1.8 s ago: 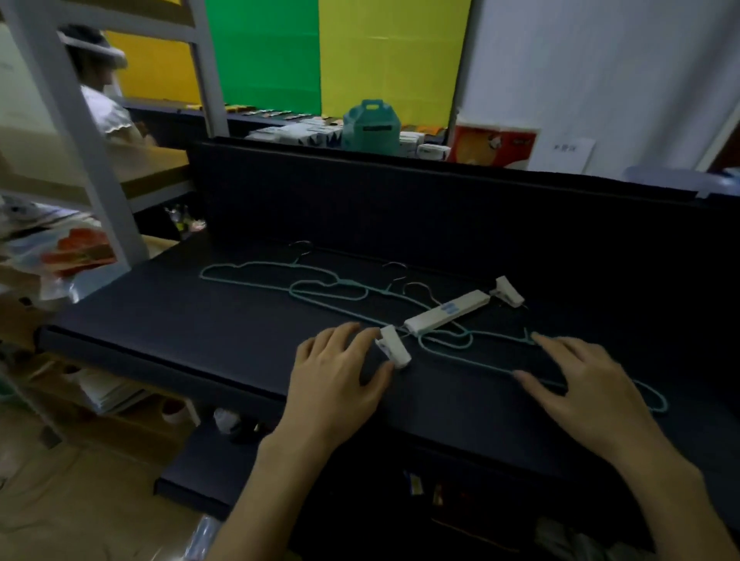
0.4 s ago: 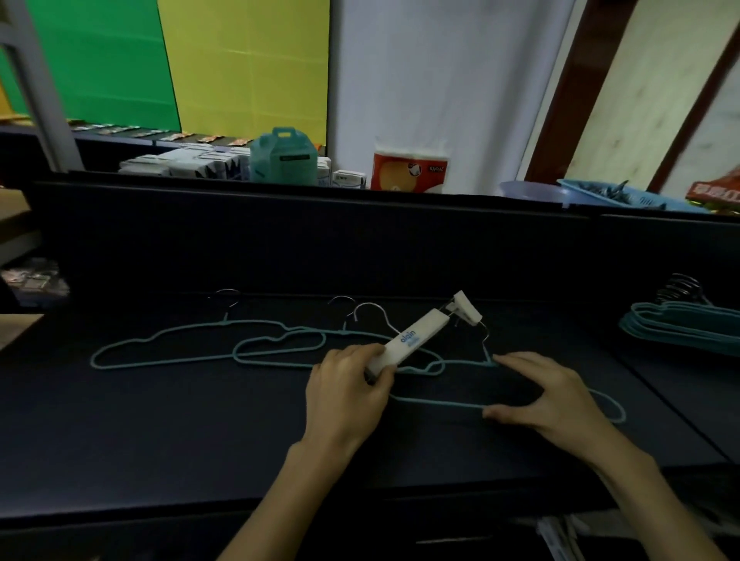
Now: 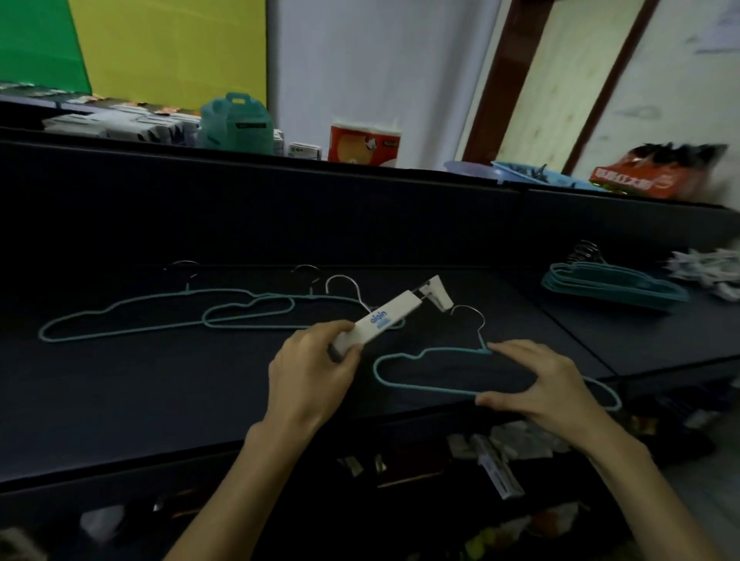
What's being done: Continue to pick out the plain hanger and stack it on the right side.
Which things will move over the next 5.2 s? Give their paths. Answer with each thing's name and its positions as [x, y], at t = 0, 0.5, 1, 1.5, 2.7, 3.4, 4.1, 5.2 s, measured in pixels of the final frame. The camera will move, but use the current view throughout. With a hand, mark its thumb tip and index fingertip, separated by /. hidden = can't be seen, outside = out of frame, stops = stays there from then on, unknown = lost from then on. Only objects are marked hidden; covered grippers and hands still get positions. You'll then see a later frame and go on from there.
white clip hanger with blue logo: [378, 320] [498, 328] [641, 304] [627, 251] [592, 233] outside outside outside
teal plain hanger: [483, 372] [593, 399] outside [696, 318] [618, 274] hidden hidden hidden
left hand: [360, 343]/[355, 318] [472, 348]/[469, 323] [614, 323]/[611, 305] [607, 270]/[600, 253] [576, 249]/[570, 235] [731, 309]/[720, 294] outside outside/[734, 286]
right hand: [480, 399]/[481, 341] [590, 424]/[583, 369] outside/[724, 362] [694, 331]/[687, 299] [622, 284]/[610, 256] outside outside outside

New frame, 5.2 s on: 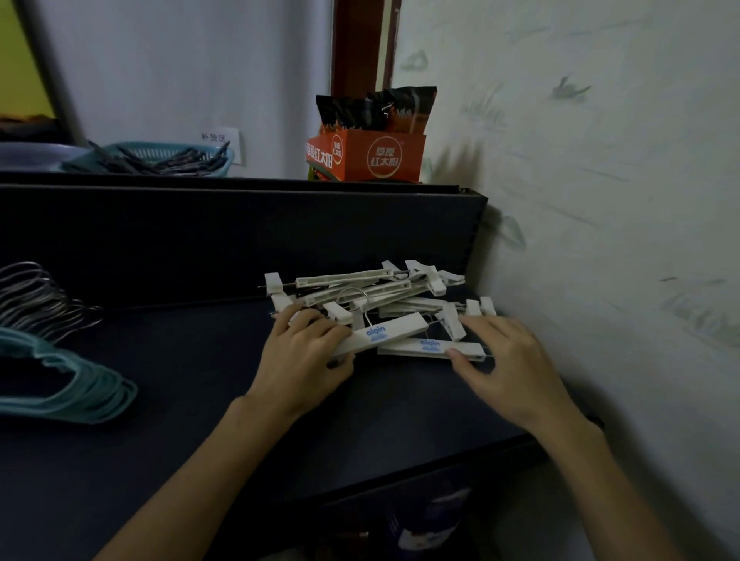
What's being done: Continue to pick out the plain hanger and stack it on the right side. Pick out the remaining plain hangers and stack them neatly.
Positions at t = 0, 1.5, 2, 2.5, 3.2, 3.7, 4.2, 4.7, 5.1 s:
white clip hanger with blue logo: [377, 334] hidden hidden hidden hidden hidden hidden hidden [354, 337]

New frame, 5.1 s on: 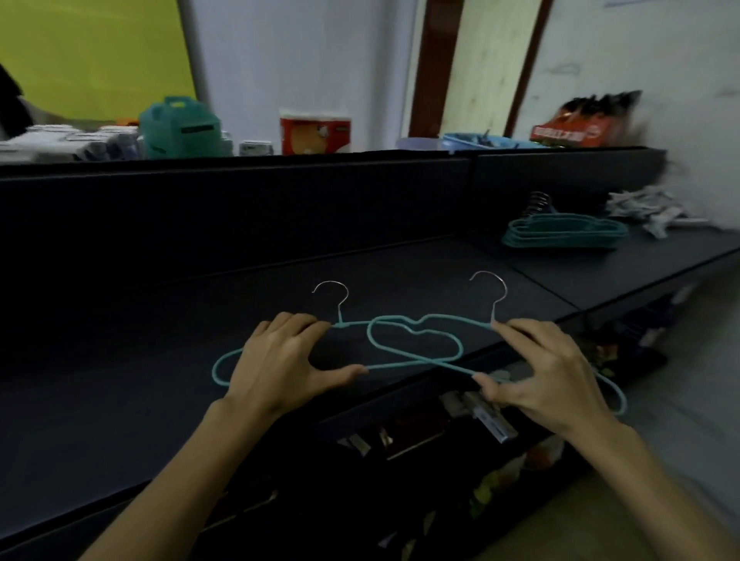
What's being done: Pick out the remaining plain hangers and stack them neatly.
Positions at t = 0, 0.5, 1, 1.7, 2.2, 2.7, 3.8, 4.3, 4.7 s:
teal plain hanger: [339, 347] [535, 319] [579, 279] [563, 221] [558, 225] hidden hidden hidden hidden
teal plain hanger: [488, 350] [681, 343] [693, 303] [664, 237] [627, 223] [570, 220] hidden hidden hidden
left hand: [361, 367]/[326, 329] [577, 333]/[528, 303] [622, 287]/[575, 264] [598, 223]/[558, 211] [594, 223]/[553, 209] [559, 229]/[510, 209] [556, 236]/[523, 209] stops
right hand: [479, 372]/[495, 328] [695, 349]/[697, 320] [701, 307]/[708, 281] [674, 234]/[673, 221] [641, 223]/[632, 209] [591, 219]/[572, 201] [608, 226]/[603, 203] [621, 220]/[604, 214] [607, 222]/[602, 211]

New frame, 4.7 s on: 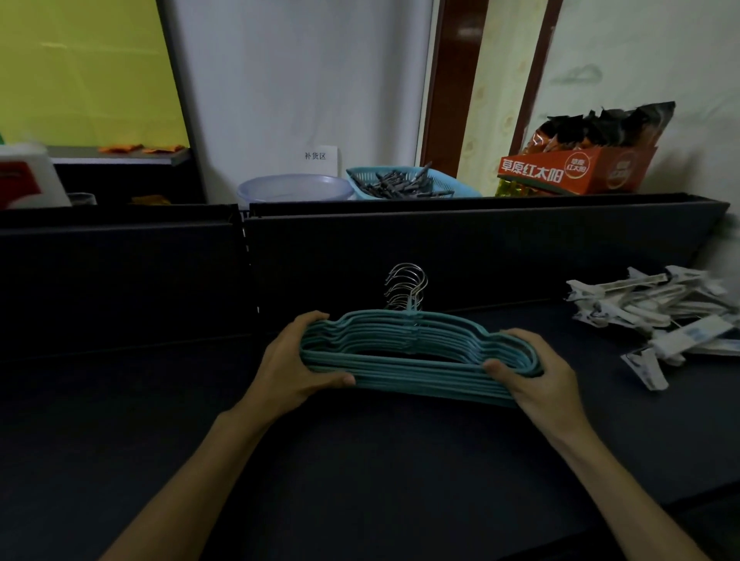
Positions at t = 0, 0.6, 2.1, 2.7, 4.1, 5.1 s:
stack of teal hangers: [417, 355] [414, 359] [393, 374] [243, 386] [244, 398] [242, 427]
left hand: [357, 381]/[333, 316] [355, 387]/[331, 317] [333, 438]/[308, 362] [143, 477]/[99, 392] [110, 391]/[137, 396] [131, 480]/[125, 396]
right hand: [484, 367]/[493, 336] [476, 388]/[499, 333] [480, 419]/[484, 336] [316, 425]/[326, 337] [309, 348]/[349, 396] [268, 437]/[308, 362]

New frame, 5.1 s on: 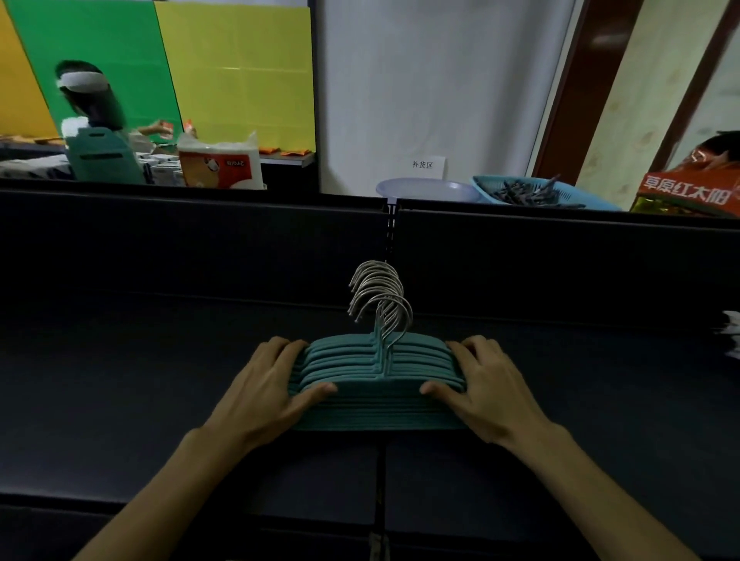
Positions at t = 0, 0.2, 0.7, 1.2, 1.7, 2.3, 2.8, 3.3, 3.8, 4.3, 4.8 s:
stack of teal hangers: [379, 381] [399, 353] [409, 351] [412, 351] [412, 352] [412, 352] [410, 351] [410, 352] [409, 354] [409, 358] [409, 361]
left hand: [332, 385]/[307, 333] [358, 361]/[329, 313] [373, 352]/[344, 307] [382, 355]/[346, 308] [387, 375]/[343, 309] [383, 365]/[344, 311] [384, 368]/[343, 310] [346, 312]/[349, 327] [338, 312]/[340, 324] [332, 320]/[318, 327] [330, 323]/[325, 334]
right hand: [423, 382]/[442, 337] [441, 358]/[465, 316] [450, 354]/[471, 311] [449, 352]/[455, 306] [445, 388]/[476, 311] [438, 374]/[475, 307] [443, 373]/[471, 310] [478, 313]/[472, 320] [476, 312]/[477, 335] [477, 321]/[479, 341] [483, 324]/[478, 328]

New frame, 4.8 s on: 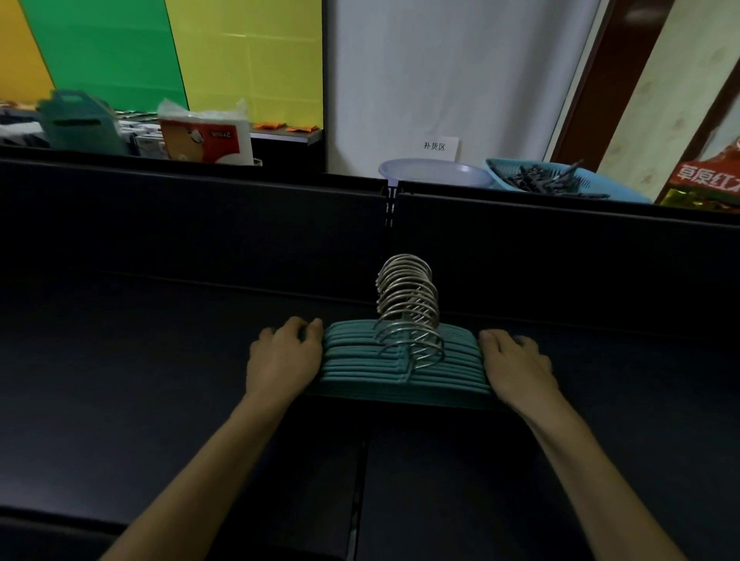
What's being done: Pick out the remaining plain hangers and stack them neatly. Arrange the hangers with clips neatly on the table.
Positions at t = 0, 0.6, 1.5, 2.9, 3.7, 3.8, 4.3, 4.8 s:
stack of teal hangers: [401, 363] [401, 358] [399, 360] [350, 353] [353, 341] stops
left hand: [315, 318]/[311, 328] [318, 312]/[319, 332] [359, 356]/[333, 305] [310, 319]/[262, 344] [274, 261]/[290, 295] [253, 268]/[279, 298] [254, 283]/[282, 311] [253, 282]/[282, 307]
right hand: [486, 326]/[481, 329] [484, 320]/[467, 320] [440, 348]/[456, 302] [410, 325]/[412, 337] [445, 280]/[442, 327] [480, 281]/[452, 316] [499, 314]/[459, 331] [490, 313]/[457, 331]

